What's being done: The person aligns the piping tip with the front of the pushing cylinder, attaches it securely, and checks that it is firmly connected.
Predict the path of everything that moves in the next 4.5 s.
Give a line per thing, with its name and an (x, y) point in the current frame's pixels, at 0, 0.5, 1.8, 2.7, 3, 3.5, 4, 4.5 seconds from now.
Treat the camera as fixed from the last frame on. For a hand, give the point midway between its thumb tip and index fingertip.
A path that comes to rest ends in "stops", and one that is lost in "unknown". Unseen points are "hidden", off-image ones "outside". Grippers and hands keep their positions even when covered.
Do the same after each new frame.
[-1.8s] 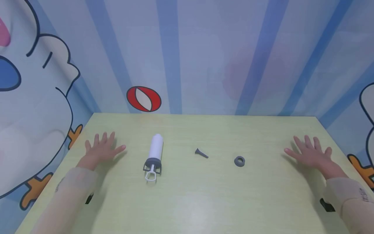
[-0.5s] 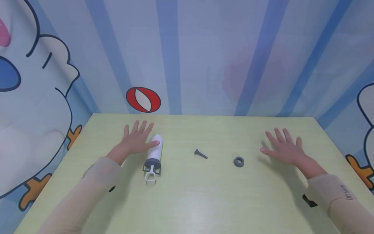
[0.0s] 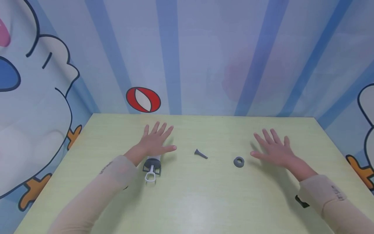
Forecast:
gray coupler ring: (238, 162) (238, 162) (238, 162) (239, 161) (239, 160) (239, 160) (236, 155) (231, 152)

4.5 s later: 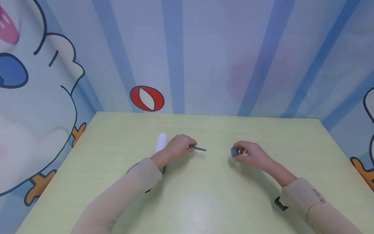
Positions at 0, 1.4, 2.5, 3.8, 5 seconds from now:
slender gray piping tip: (199, 148) (208, 153) (214, 154) (216, 156) (226, 154)
gray coupler ring: (234, 152) (219, 153) (213, 153) (210, 156) (220, 153)
left hand: (194, 145) (203, 150) (208, 152) (205, 154) (177, 143)
right hand: (229, 151) (214, 151) (208, 152) (205, 154) (214, 152)

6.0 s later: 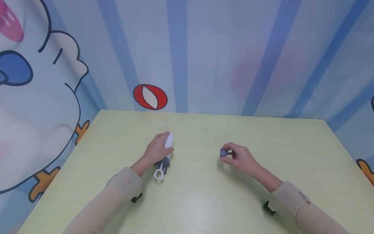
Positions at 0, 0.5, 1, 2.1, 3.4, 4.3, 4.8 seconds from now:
white piping cylinder with plunger: (165, 153) (172, 155) (175, 157) (181, 165) stops
slender gray piping tip: (229, 153) (228, 152) (227, 152) (215, 153) (211, 157) stops
gray coupler ring: (223, 153) (223, 152) (221, 152) (209, 155) (204, 159) stops
left hand: (172, 138) (179, 141) (183, 147) (191, 158) stops
right hand: (218, 152) (218, 151) (216, 151) (205, 153) (200, 157) stops

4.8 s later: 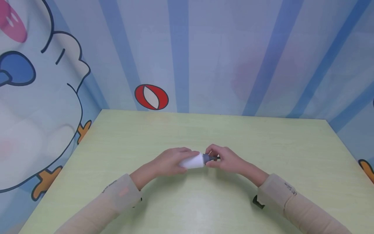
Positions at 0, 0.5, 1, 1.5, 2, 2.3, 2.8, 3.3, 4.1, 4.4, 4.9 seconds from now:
white piping cylinder with plunger: (182, 163) (183, 162) (183, 162) (183, 163) (183, 162) (183, 162) (183, 163) (184, 163) (185, 167) (186, 169) (187, 171)
slender gray piping tip: (214, 158) (215, 157) (215, 157) (214, 156) (215, 156) (214, 155) (215, 156) (215, 157) (216, 160) (217, 164) (218, 167)
gray coupler ring: (206, 159) (206, 157) (206, 158) (206, 157) (207, 157) (206, 157) (207, 157) (207, 158) (209, 162) (209, 165) (211, 167)
right hand: (203, 157) (203, 152) (204, 154) (204, 154) (205, 151) (204, 154) (204, 152) (204, 156) (206, 159) (207, 163) (208, 165)

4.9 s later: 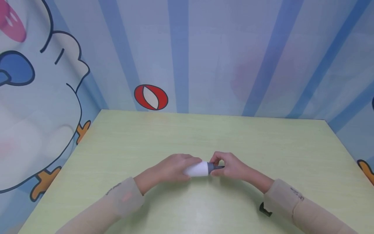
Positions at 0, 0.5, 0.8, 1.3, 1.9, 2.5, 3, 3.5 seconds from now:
white piping cylinder with plunger: (187, 171) (185, 156) (185, 148) (186, 142) (187, 141) (185, 138) stops
slender gray piping tip: (218, 167) (215, 155) (213, 148) (212, 142) stops
gray coupler ring: (211, 168) (208, 155) (207, 148) (207, 142) stops
left hand: (195, 165) (191, 153) (191, 146) (192, 140) (192, 139) (189, 137) stops
right hand: (208, 165) (205, 154) (204, 147) (204, 141) (204, 140) stops

